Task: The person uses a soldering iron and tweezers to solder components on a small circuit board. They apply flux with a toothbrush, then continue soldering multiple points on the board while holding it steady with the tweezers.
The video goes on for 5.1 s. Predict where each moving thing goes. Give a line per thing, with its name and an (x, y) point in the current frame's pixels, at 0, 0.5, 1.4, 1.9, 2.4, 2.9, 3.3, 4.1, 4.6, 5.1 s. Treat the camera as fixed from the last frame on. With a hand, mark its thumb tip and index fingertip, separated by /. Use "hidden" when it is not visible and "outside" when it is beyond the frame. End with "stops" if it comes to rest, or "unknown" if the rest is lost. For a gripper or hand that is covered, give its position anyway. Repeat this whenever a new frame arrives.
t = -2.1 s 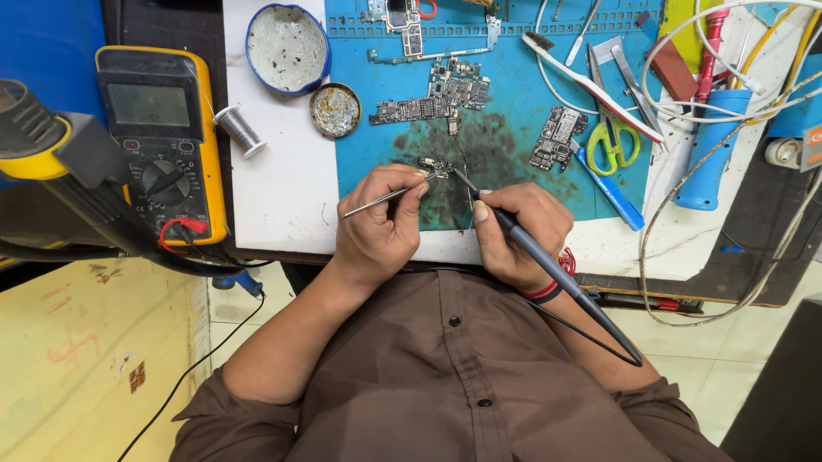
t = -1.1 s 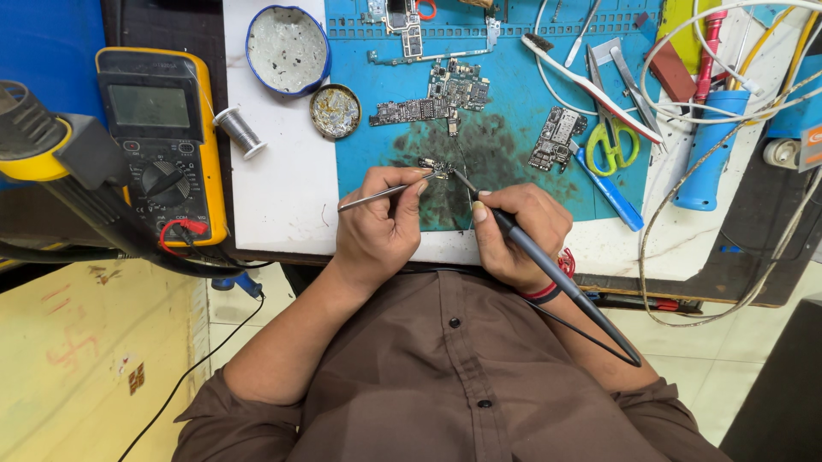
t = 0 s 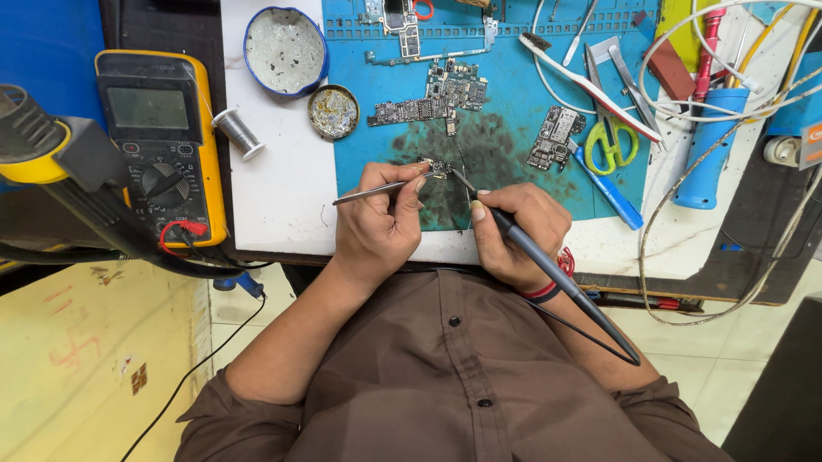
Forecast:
grey soldering iron: (528, 245) (526, 244) (525, 244) (529, 246) (529, 245) (529, 245) (530, 246) (531, 249) (535, 250) (541, 256)

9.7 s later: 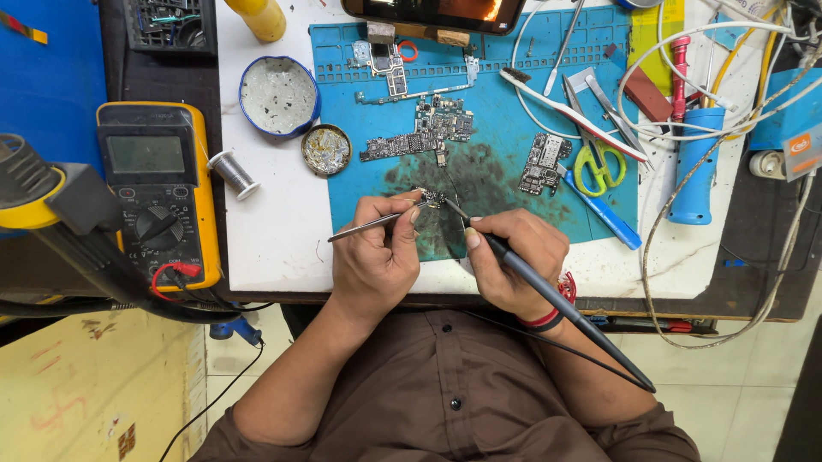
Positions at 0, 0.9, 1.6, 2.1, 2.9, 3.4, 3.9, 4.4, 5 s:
right hand: (471, 230)/(479, 225) (470, 232)/(478, 227) (473, 234)/(481, 229) (470, 236)/(478, 230) (470, 237)/(478, 232) (468, 237)/(476, 233) (473, 238)/(486, 230) (476, 244)/(486, 242) (476, 242)/(485, 241)

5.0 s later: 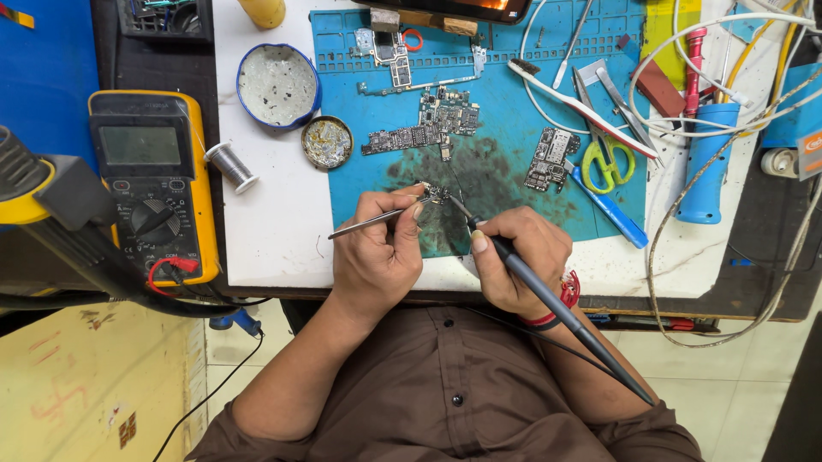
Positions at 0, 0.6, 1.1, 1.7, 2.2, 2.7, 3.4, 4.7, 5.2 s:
grey soldering iron: (530, 278) (530, 278) (530, 278) (529, 278) (527, 278) (529, 280) (528, 283) (456, 246) (469, 248)
metal tweezers: (372, 221) (372, 222) (369, 222) (371, 222) (371, 222) (372, 227) (371, 228) (336, 271) (279, 226)
small circuit board: (434, 193) (434, 194) (434, 194) (435, 194) (433, 193) (435, 197) (435, 198) (431, 215) (433, 208)
left hand: (417, 206)/(405, 204) (417, 206)/(405, 204) (416, 205)/(404, 204) (416, 206)/(404, 205) (417, 206)/(404, 205) (417, 209)/(404, 209) (417, 211)/(405, 210) (369, 245)/(356, 231) (315, 192)/(303, 172)
right hand: (478, 230)/(488, 229) (478, 231)/(488, 229) (478, 230)/(488, 231) (477, 229)/(487, 228) (476, 230)/(486, 228) (476, 232)/(486, 231) (477, 234)/(485, 233) (423, 226)/(434, 197) (428, 223)/(444, 198)

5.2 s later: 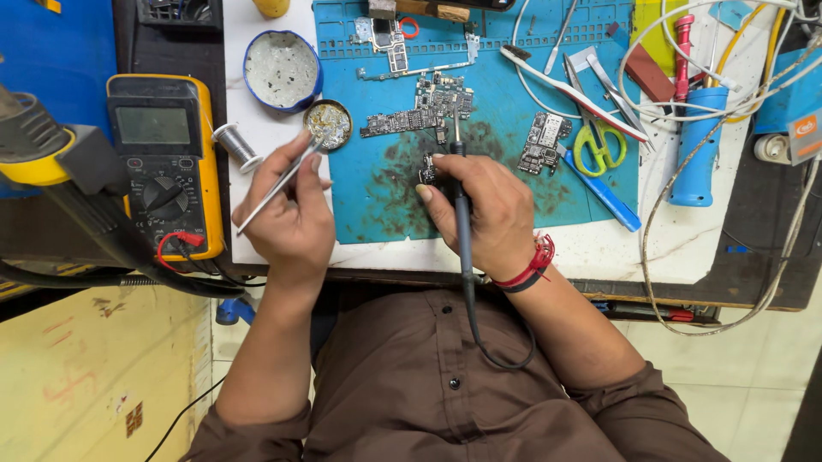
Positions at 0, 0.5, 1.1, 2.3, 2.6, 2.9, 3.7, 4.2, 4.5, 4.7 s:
grey soldering iron: (462, 212) (463, 215) (490, 209) (521, 252) stops
metal tweezers: (279, 187) (294, 154) (259, 169) (370, 190) (370, 190) (361, 189) stops
left hand: (313, 155)/(302, 136) (324, 128)/(319, 115) (311, 145)/(302, 141) (411, 182)/(407, 178) (411, 181)/(407, 177) (404, 177)/(400, 175) stops
right hand: (424, 188)/(439, 160) (422, 191)/(439, 161) (453, 179)/(478, 139) (466, 215)/(479, 216) stops

